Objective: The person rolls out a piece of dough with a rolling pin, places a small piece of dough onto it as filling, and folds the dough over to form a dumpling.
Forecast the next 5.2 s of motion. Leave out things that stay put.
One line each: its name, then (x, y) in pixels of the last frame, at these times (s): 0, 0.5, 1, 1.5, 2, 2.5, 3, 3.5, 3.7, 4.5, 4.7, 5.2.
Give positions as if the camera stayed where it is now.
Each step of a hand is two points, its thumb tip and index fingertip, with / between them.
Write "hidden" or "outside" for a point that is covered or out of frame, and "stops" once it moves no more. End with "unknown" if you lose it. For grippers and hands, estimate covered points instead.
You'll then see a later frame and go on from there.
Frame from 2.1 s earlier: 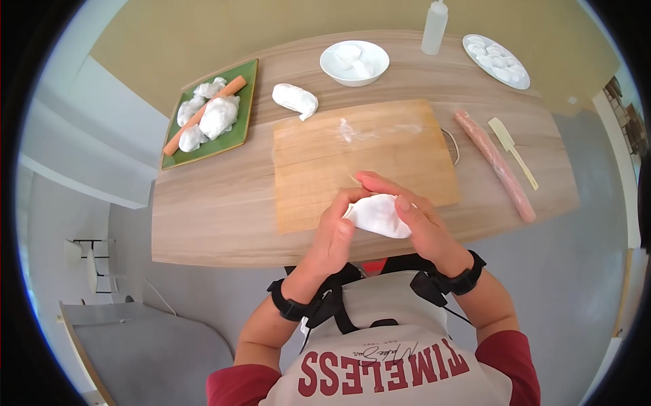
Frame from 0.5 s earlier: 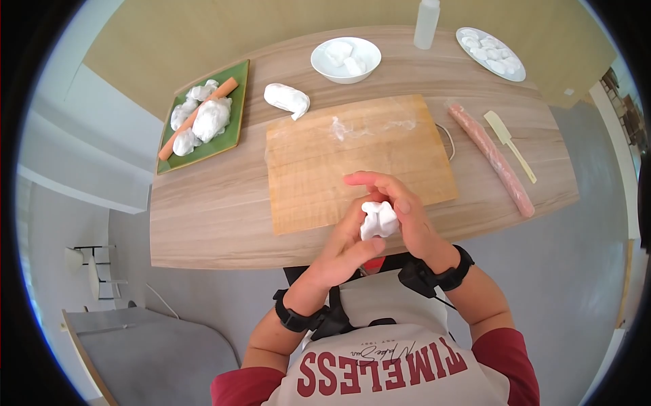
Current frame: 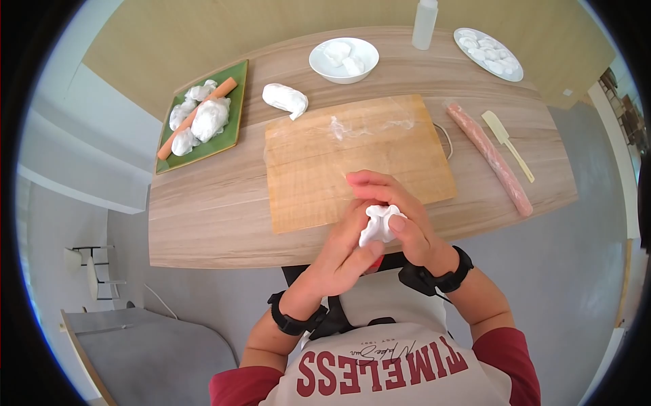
white folded dumpling: (379, 224) (372, 220) (371, 197) (367, 191) (367, 193) (367, 192) (361, 184) (355, 179) (354, 179) (361, 193) (361, 193) (357, 181)
left hand: (376, 234)/(388, 215) (366, 215)/(373, 199) (368, 204)/(370, 183) (370, 212)/(365, 179) (372, 214)/(361, 180) (372, 221)/(360, 177) (362, 205)/(334, 158) (339, 193)/(354, 168) (334, 193)/(355, 168) (356, 205)/(347, 186) (362, 205)/(353, 184) (349, 185)/(344, 171)
right hand: (387, 218)/(363, 186) (372, 220)/(358, 194) (366, 196)/(360, 168) (382, 198)/(364, 156) (371, 201)/(357, 166) (378, 185)/(358, 167) (361, 196)/(358, 155) (379, 179)/(365, 151) (378, 184)/(354, 157) (365, 201)/(362, 181) (363, 200)/(360, 182) (364, 183)/(354, 174)

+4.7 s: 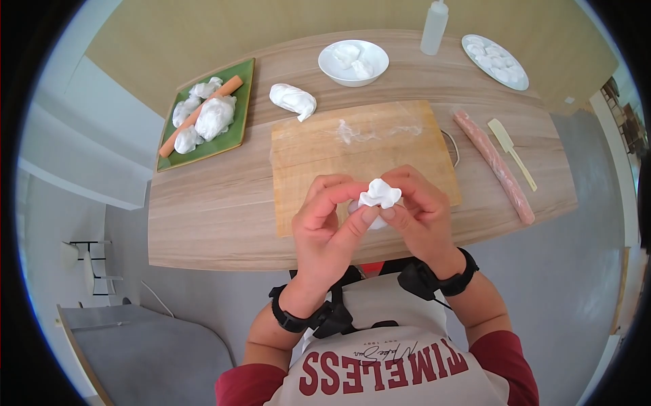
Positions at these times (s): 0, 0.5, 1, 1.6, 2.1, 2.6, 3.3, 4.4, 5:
white folded dumpling: (376, 202) (372, 190) (371, 162) (361, 139) (339, 51) (340, 60) (345, 58) (347, 55) hidden
left hand: (377, 214)/(369, 193) (364, 194)/(359, 178) (365, 191)/(362, 165) (356, 148)/(352, 131) (330, 52)/(324, 52) (333, 59)/(325, 62) (333, 61)/(323, 61) (347, 64)/(335, 34) (353, 72)/(357, 59)
right hand: (377, 209)/(375, 191) (379, 192)/(369, 182) (393, 166)/(381, 145) (371, 164)/(370, 139) (415, 139)/(410, 135) (410, 144)/(408, 138) (408, 152)/(405, 143) stops

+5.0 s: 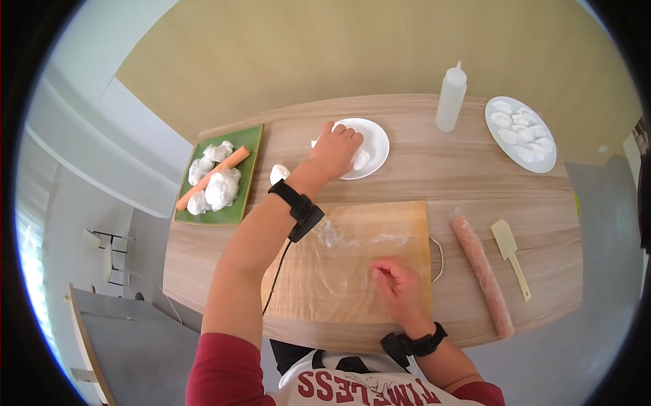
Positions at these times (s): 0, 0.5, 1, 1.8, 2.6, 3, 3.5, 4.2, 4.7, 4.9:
long white dough lump: (281, 176) (281, 176) (289, 187) (282, 194) (317, 329) (312, 349) (323, 294) (304, 342) (322, 311) (303, 341)
left hand: (350, 161)/(356, 146) (360, 147)/(367, 132) (287, 149)/(283, 140) (275, 186)/(265, 182) (303, 347)/(327, 325) (307, 361)/(337, 349) (315, 320)/(307, 292) (311, 360)/(326, 341) (315, 328)/(310, 311) (313, 348)/(325, 333)
right hand: (376, 272)/(375, 264) (376, 272)/(374, 266) (376, 271)/(372, 268) (379, 265)/(378, 261) (321, 328)/(331, 319) (309, 355)/(311, 349) (339, 297)/(333, 290) (303, 366)/(301, 335) (326, 327)/(329, 311) (312, 350)/(310, 332)

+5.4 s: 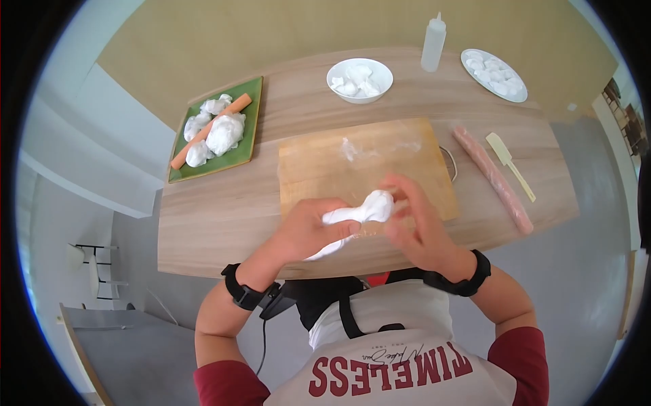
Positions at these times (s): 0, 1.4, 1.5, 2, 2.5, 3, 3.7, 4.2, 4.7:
long white dough lump: (348, 221) (338, 237) (322, 223) (329, 221) (298, 162) (285, 118) (284, 125) stops
small white dough piece: hidden (418, 185) (492, 167) (373, 214) (404, 194) (430, 179) (363, 197) (385, 206) (355, 217)
left hand: (353, 226)/(350, 212) (367, 225)/(366, 220) (343, 211)/(341, 209) (323, 179)/(350, 194) (311, 142)/(306, 140) (311, 122)/(306, 110) (343, 170)/(363, 157) (378, 205)/(380, 165) (327, 175)/(362, 159)
right hand: (393, 204)/(384, 190) (424, 178)/(406, 172) (516, 161)/(486, 152) (363, 221)/(356, 176) (383, 208)/(378, 170) (441, 171)/(428, 160) (362, 207)/(369, 161) (404, 170)/(393, 143) (318, 279)/(302, 231)

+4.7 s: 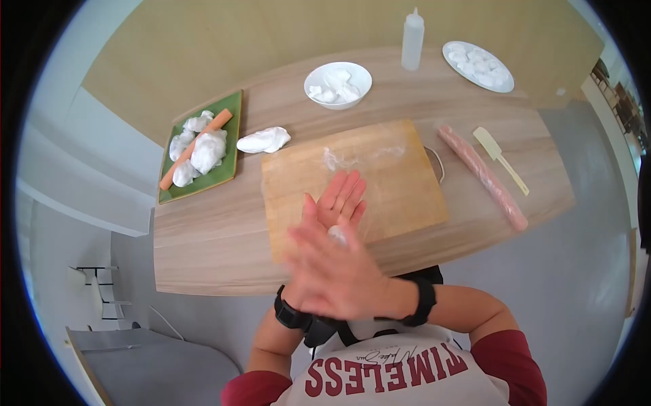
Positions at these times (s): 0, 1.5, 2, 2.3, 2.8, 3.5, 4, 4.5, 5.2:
small white dough piece: (338, 234) (338, 219) (357, 213) (353, 217) (354, 219) (355, 204) (363, 205) (359, 206) (350, 197)
left hand: (306, 194)/(342, 172) (329, 201)/(340, 177) (349, 221)/(354, 190) (336, 213)/(358, 205) (347, 201)/(363, 211) (351, 191)/(356, 192) (355, 208)/(357, 196) (357, 219)/(355, 200) (339, 206)/(335, 195)
right hand: (305, 299)/(285, 254) (355, 205)/(346, 159) (372, 157)/(344, 151) (364, 191)/(341, 195) (360, 205)/(344, 200) (357, 195)/(351, 187) (370, 193)/(371, 188) (370, 213)/(366, 190) (472, 164)/(477, 142)

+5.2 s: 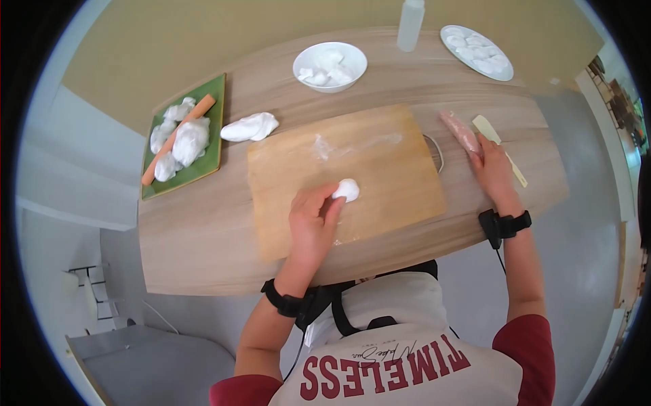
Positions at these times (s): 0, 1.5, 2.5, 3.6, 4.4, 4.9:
plastic-wrapped rolling pin: (482, 162) (375, 194) (378, 202) (374, 198) (372, 186) (370, 171)
left hand: (335, 200)/(331, 189) (330, 170)/(330, 168) (341, 193)/(337, 165) (320, 180)/(316, 154) (336, 172)/(327, 138) (330, 141)/(317, 109)
right hand: (474, 155)/(479, 133) (376, 186)/(377, 147) (377, 212)/(376, 164) (381, 214)/(373, 187) (369, 191)/(371, 148) (359, 160)/(362, 126)

